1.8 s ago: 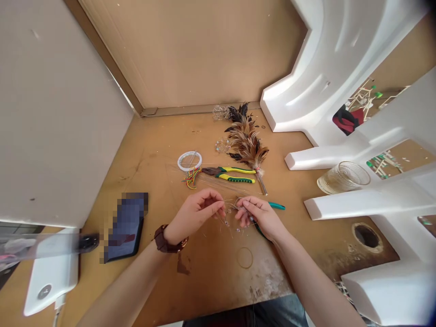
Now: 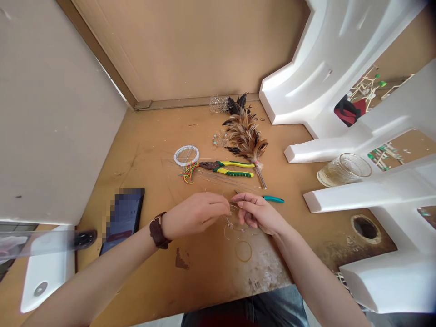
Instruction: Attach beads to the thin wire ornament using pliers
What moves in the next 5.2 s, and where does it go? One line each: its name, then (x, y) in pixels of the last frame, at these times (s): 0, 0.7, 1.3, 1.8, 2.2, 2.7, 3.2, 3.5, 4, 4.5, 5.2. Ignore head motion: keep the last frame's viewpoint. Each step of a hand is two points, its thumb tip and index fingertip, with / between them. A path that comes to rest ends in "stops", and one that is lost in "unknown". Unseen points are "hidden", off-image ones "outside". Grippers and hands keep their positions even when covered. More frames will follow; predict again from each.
thin wire ornament with beads: (234, 223) (238, 228) (241, 230) (230, 218) (230, 214) (231, 215) (235, 221) (235, 227) (231, 220) (228, 220) (230, 225)
left hand: (221, 212)/(228, 219) (222, 222)/(224, 228) (223, 232)/(225, 236) (221, 208)/(227, 211) (218, 203)/(225, 203) (218, 208)/(227, 208) (225, 208)/(228, 204) (223, 213)/(230, 211) (217, 211)/(225, 205) (221, 215)/(221, 215) (219, 215)/(223, 215)
right hand: (237, 201)/(233, 203) (238, 202)/(232, 202) (236, 203)/(232, 206) (234, 203)/(231, 206) (234, 208)/(232, 204) (237, 202)/(233, 203) (234, 210)/(231, 210) (234, 212)/(235, 219) (231, 214)/(233, 217) (230, 215)/(232, 215) (233, 207)/(232, 210)

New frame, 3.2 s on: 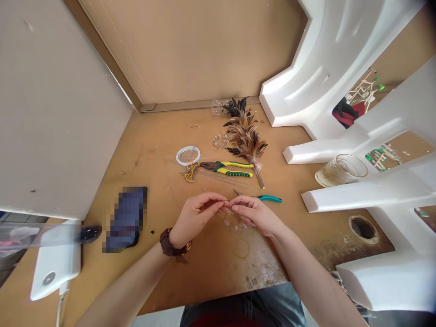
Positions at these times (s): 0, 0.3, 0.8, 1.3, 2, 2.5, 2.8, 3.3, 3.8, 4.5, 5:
thin wire ornament with beads: (233, 217) (233, 223) (229, 217) (227, 217) (228, 221) (232, 228) (231, 228) (226, 214) (225, 214) (229, 216) (231, 219)
left hand: (223, 204)/(226, 201) (221, 209)/(228, 207) (216, 208)/(223, 202) (219, 211)/(220, 212) (218, 212)/(222, 211) (222, 219)/(228, 218) (221, 213)/(224, 214) (213, 207)/(215, 208) (214, 208)/(216, 209) (219, 210)/(222, 209) (220, 212)/(224, 211)

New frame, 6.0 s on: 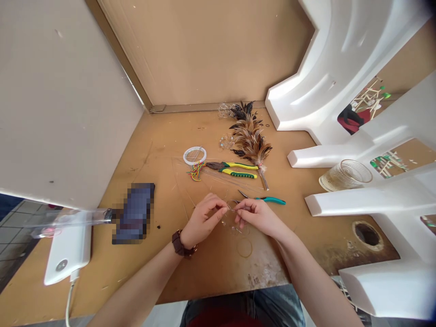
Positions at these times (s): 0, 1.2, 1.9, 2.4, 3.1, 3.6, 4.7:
thin wire ornament with beads: (232, 218) (222, 225) (223, 231) (221, 231) (217, 224) stops
teal-handled needle-nose pliers: (262, 200) (262, 200) (262, 200) (268, 208) (263, 222) (263, 224) (262, 231)
left hand: (226, 209)/(227, 213) (222, 204)/(221, 209) (223, 207)/(225, 212) (219, 205)/(222, 211) (218, 207)/(219, 213) stops
right hand: (238, 213)/(236, 214) (230, 217)/(229, 222) (263, 220)/(266, 197) (273, 218)/(273, 209) (275, 237)/(266, 220) (273, 239)/(264, 222) (274, 246)/(266, 230)

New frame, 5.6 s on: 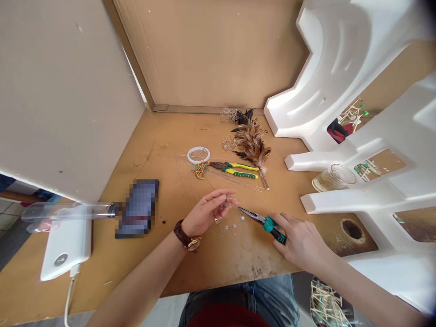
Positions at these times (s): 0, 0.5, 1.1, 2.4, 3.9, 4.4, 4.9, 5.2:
thin wire ornament with beads: (230, 215) (236, 211) (234, 212) (232, 220) (234, 213) (237, 223) (232, 236) (233, 233)
teal-handled needle-nose pliers: (267, 223) (273, 223) (269, 224) (265, 215) (273, 223) (285, 213) (275, 222) (271, 228)
left hand: (226, 197)/(235, 192) (231, 200)/(232, 203) (231, 199)/(229, 207) (233, 204)/(228, 213) (231, 203)/(232, 211) (233, 210)/(230, 216) (236, 220)/(231, 226) (236, 218)/(233, 226)
right hand: (280, 236)/(270, 222) (283, 235)/(273, 219) (279, 236)/(269, 221) (274, 219)/(268, 205) (285, 230)/(277, 211) (298, 221)/(287, 202) (287, 225)/(277, 212) (286, 231)/(275, 218)

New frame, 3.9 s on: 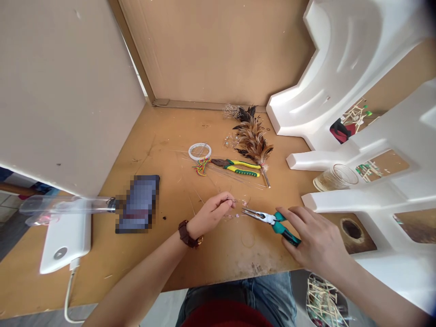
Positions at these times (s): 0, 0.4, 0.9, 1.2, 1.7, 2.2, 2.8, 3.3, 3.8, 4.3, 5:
thin wire ornament with beads: (236, 211) (239, 221) (234, 233) (234, 231) (235, 233) (234, 234) (234, 236) (234, 234) (234, 233) (235, 231) (240, 211)
teal-handled needle-nose pliers: (275, 222) (287, 212) (277, 220) (274, 226) (273, 225) (273, 225) (272, 225) (273, 226) (272, 225) (271, 225) (266, 207)
left hand: (233, 201)/(233, 208) (235, 207)/(232, 214) (238, 217)/(232, 224) (238, 215)/(234, 224) (240, 216)/(236, 226) (239, 218)/(235, 228) (239, 218)/(235, 228) (239, 216)/(235, 226) (239, 216)/(236, 227) (238, 214)/(235, 225) (231, 195)/(236, 207)
right hand: (287, 229)/(279, 209) (300, 220)/(289, 201) (289, 224)/(279, 210) (288, 229)/(277, 216) (292, 229)/(277, 214) (300, 228)/(277, 215) (298, 229)/(277, 215) (301, 232)/(279, 217) (298, 230)/(277, 216) (294, 234)/(276, 217) (269, 212)/(271, 201)

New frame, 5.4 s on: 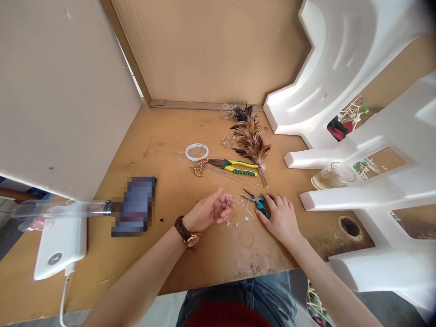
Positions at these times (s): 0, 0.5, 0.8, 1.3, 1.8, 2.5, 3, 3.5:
thin wire ornament with beads: (236, 212) (234, 210) (233, 211) (236, 215) (234, 201) (234, 205) (231, 196) (233, 198)
left hand: (223, 189)/(233, 208) (226, 193)/(231, 204) (227, 193)/(234, 204) (230, 196)/(232, 198) (223, 190)/(229, 192) (228, 202)/(230, 202) (222, 192)/(220, 191) (226, 194)/(227, 192)
right hand: (260, 208)/(263, 195) (240, 201)/(232, 196) (237, 201)/(231, 197) (238, 205)/(233, 201) (242, 197)/(237, 185) (238, 202)/(231, 191) (243, 192)/(237, 187) (243, 191)/(235, 187)

